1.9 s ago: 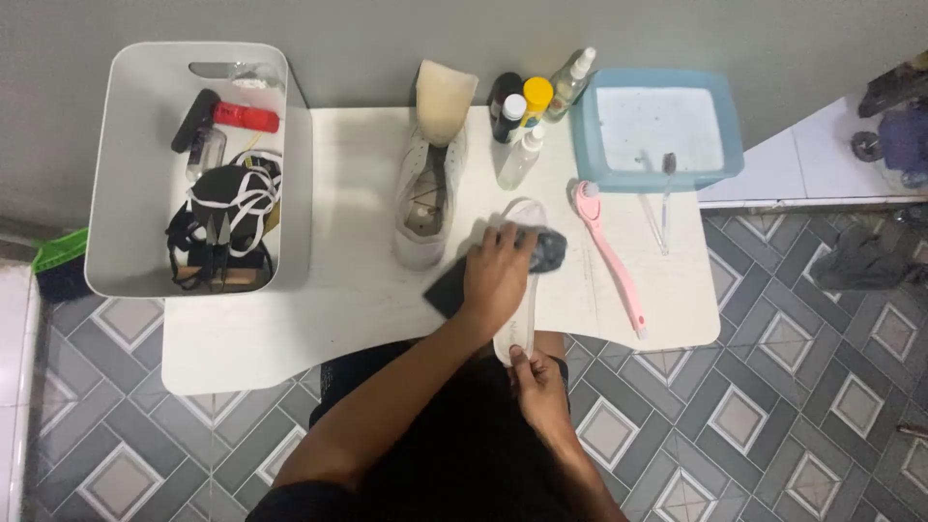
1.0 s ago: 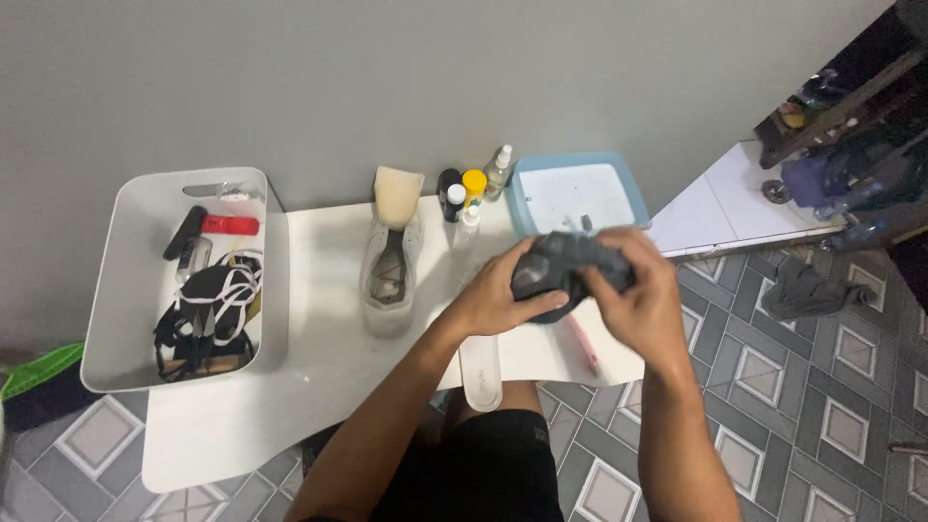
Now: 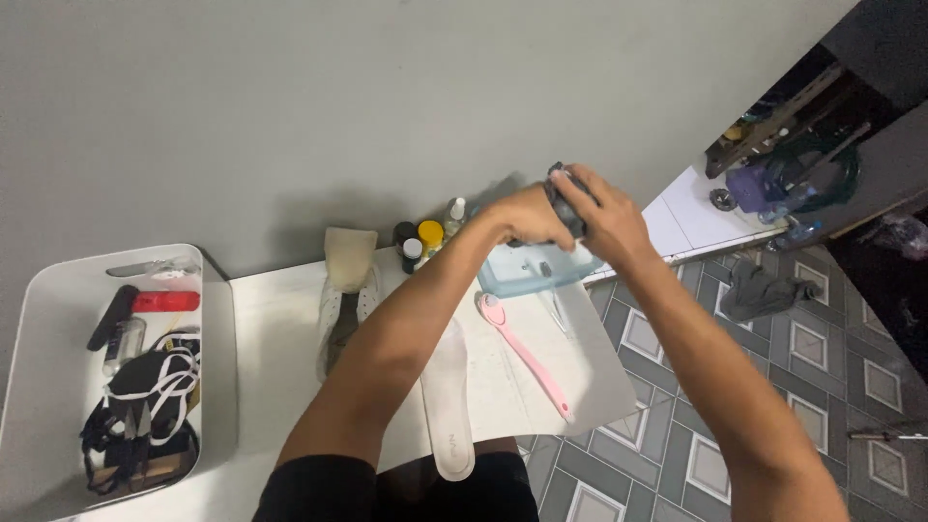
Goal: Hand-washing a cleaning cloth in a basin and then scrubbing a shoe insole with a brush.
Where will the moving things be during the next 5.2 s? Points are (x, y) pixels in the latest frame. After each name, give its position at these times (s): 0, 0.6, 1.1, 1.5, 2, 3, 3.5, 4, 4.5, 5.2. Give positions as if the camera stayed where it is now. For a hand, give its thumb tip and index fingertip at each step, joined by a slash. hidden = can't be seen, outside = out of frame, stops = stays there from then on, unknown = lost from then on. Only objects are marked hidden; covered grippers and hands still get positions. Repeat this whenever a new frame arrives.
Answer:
dark gray cleaning cloth: (566, 207) (568, 184) (565, 191) (587, 174) (566, 189) (545, 217) (530, 236) (535, 229) stops
left hand: (576, 252)/(575, 209) (556, 195)/(556, 191) (544, 199)/(546, 193) (572, 212)/(561, 217) (558, 198)/(554, 201) (535, 241)/(531, 188) (509, 256)/(513, 227) (508, 218)/(508, 211) (518, 237)/(515, 217) (519, 251)/(521, 215)
right hand: (567, 212)/(553, 176) (573, 197)/(570, 193) (563, 208)/(553, 182) (563, 182)/(562, 158) (578, 198)/(577, 198) (555, 238)/(537, 203) (542, 257)/(533, 226) (531, 244)/(533, 216) (534, 263)/(532, 222) (535, 255)/(537, 218)

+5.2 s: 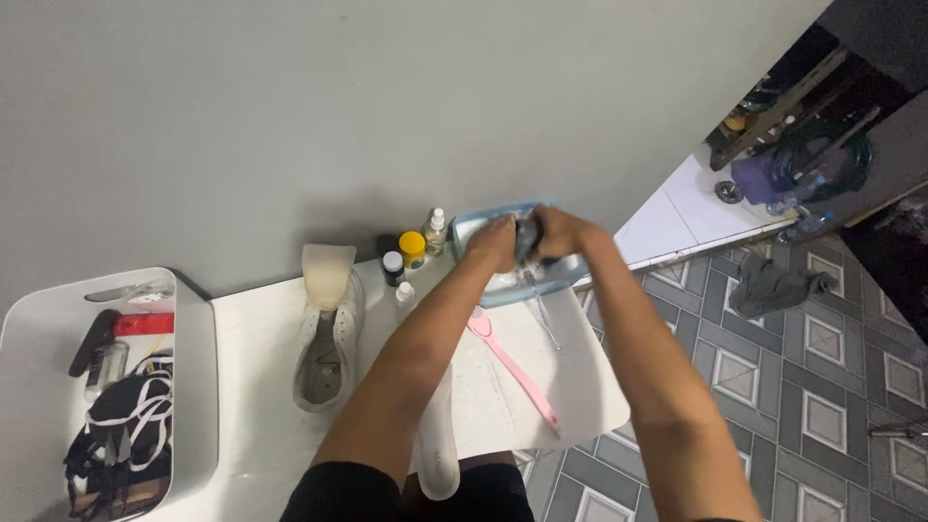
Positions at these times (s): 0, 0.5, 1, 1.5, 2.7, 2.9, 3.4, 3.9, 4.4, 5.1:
dark gray cleaning cloth: (528, 238) (538, 248) (532, 252) (571, 207) (524, 247) (538, 245) (539, 200) (538, 207) (524, 246) (530, 235)
left hand: (511, 258)/(512, 221) (505, 251)/(512, 236) (509, 250)/(504, 215) (527, 221)/(527, 204) (501, 255)/(503, 226) (525, 236)/(512, 213) (569, 135)/(557, 131) (558, 164)/(562, 153) (503, 266)/(496, 253) (504, 212)/(497, 208)
right hand: (525, 262)/(528, 224) (542, 222)/(540, 215) (518, 234)/(529, 228) (585, 148)/(568, 132) (532, 241)/(536, 239) (536, 206)/(546, 206) (572, 90)/(615, 101) (567, 164)/(602, 163) (540, 257)/(538, 243) (564, 204)/(556, 205)

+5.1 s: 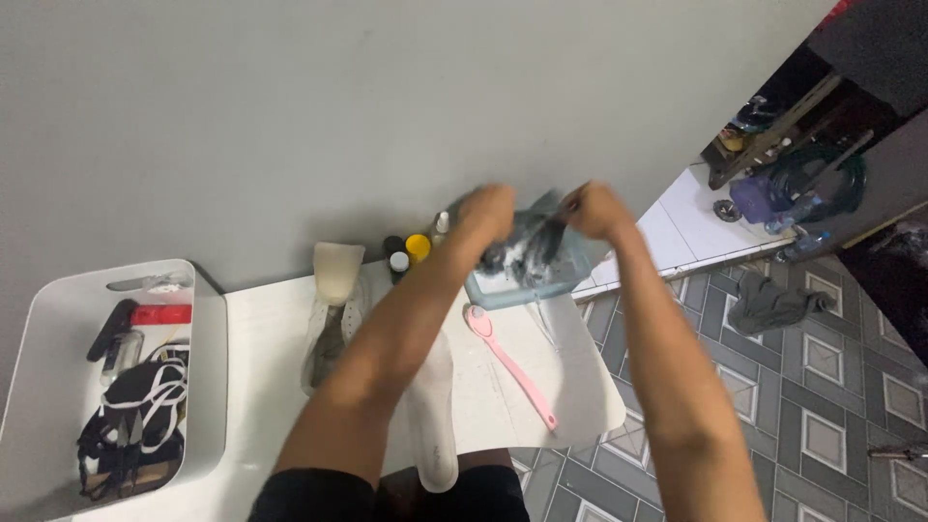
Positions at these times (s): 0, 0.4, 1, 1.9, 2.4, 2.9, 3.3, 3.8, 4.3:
dark gray cleaning cloth: (532, 244) (562, 157) (529, 245) (539, 212) (560, 142) (532, 241) (526, 257) (542, 209) (531, 219)
left hand: (507, 220)/(501, 217) (554, 88)/(554, 71) (514, 229)/(514, 225) (517, 176)/(515, 172) (563, 39)/(577, 36) (522, 225)/(522, 225) (513, 261)/(514, 264) (534, 153)/(532, 156) unknown
right hand: (566, 214)/(558, 215) (628, 90)/(653, 109) (541, 220)/(543, 215) (578, 179)/(569, 173) (649, 44)/(641, 53) (539, 209)/(534, 207) (524, 267)/(520, 259) (588, 158)/(578, 156) unknown

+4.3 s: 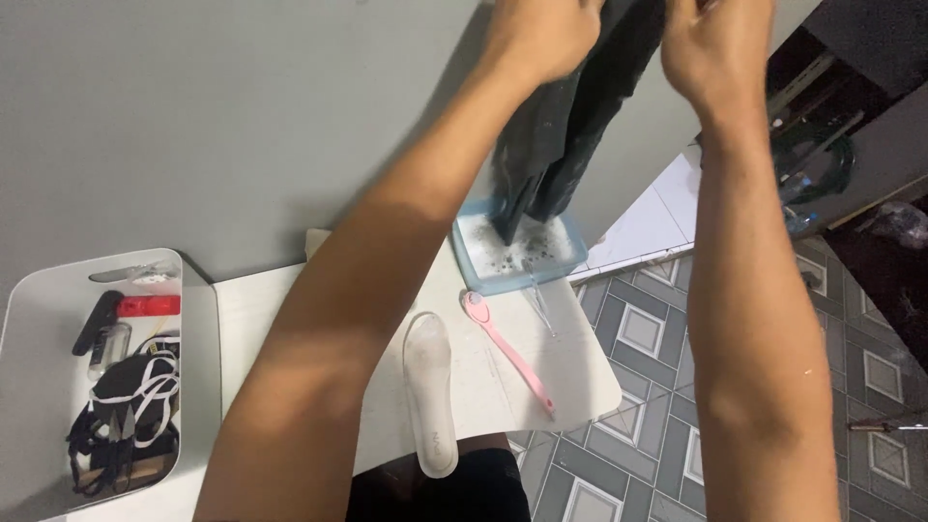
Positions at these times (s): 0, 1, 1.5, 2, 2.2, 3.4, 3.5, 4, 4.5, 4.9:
dark gray cleaning cloth: (526, 209) (509, 223) (527, 183) (548, 148) (543, 149) (538, 160) (542, 163) (544, 181) stops

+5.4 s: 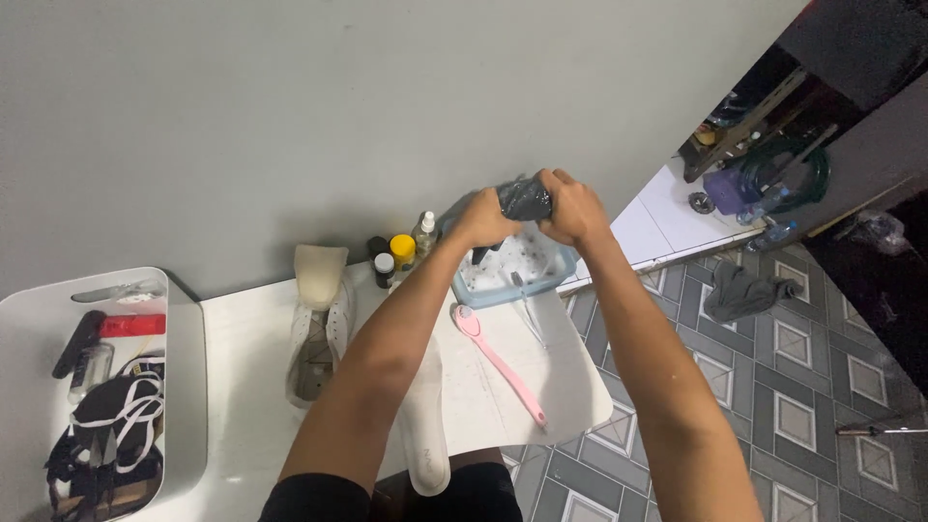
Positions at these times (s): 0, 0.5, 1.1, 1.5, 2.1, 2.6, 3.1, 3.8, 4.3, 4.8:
dark gray cleaning cloth: (523, 200) (524, 212) (516, 198) (520, 192) (522, 201) (519, 209) (522, 212) (516, 190) (502, 184) (505, 213)
left hand: (516, 230)/(512, 227) (509, 222)/(509, 214) (513, 214)/(507, 205) (541, 215)/(506, 204) (508, 212)/(510, 217) (498, 214)/(506, 210) (501, 222)/(514, 198) (532, 206)/(514, 177) (519, 183)/(480, 188) (507, 198)/(505, 204)
right hand: (545, 221)/(540, 190) (534, 230)/(528, 221) (535, 214)/(548, 178) (538, 188)/(542, 162) (532, 222)/(531, 204) (517, 229)/(526, 230) (516, 242)/(524, 243) (537, 199)/(525, 158) (513, 225)/(543, 169) (522, 193)/(518, 187)

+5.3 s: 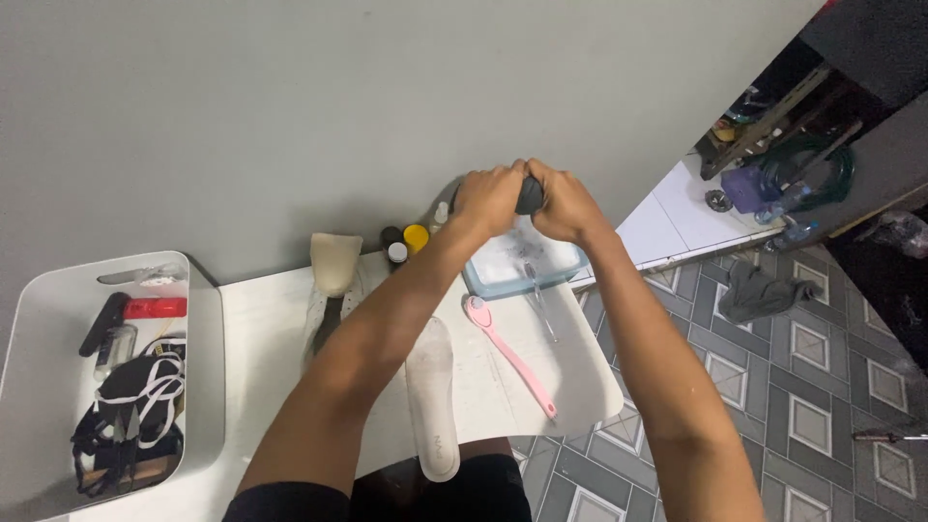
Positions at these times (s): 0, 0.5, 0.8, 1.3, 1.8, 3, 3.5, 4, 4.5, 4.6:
dark gray cleaning cloth: (529, 194) (519, 166) (529, 189) (511, 212) (521, 189) (524, 185) (544, 184) (551, 194) (542, 154) (550, 162)
left hand: (511, 215)/(517, 170) (535, 195)/(516, 175) (554, 214)/(547, 217) (544, 203)/(544, 231) (517, 203)/(508, 201) (541, 210)/(533, 216) (525, 190)/(531, 189) (531, 181)/(544, 178) (529, 185)/(526, 188) (542, 195)/(536, 198)
right hand: (545, 210)/(525, 188) (539, 178)/(534, 146) (539, 197)/(554, 152) (532, 170)/(541, 170) (534, 204)/(530, 193) (536, 175)/(533, 158) (543, 203)/(556, 205) (541, 212)/(538, 213) (543, 186)/(536, 155) (538, 181)/(535, 151)

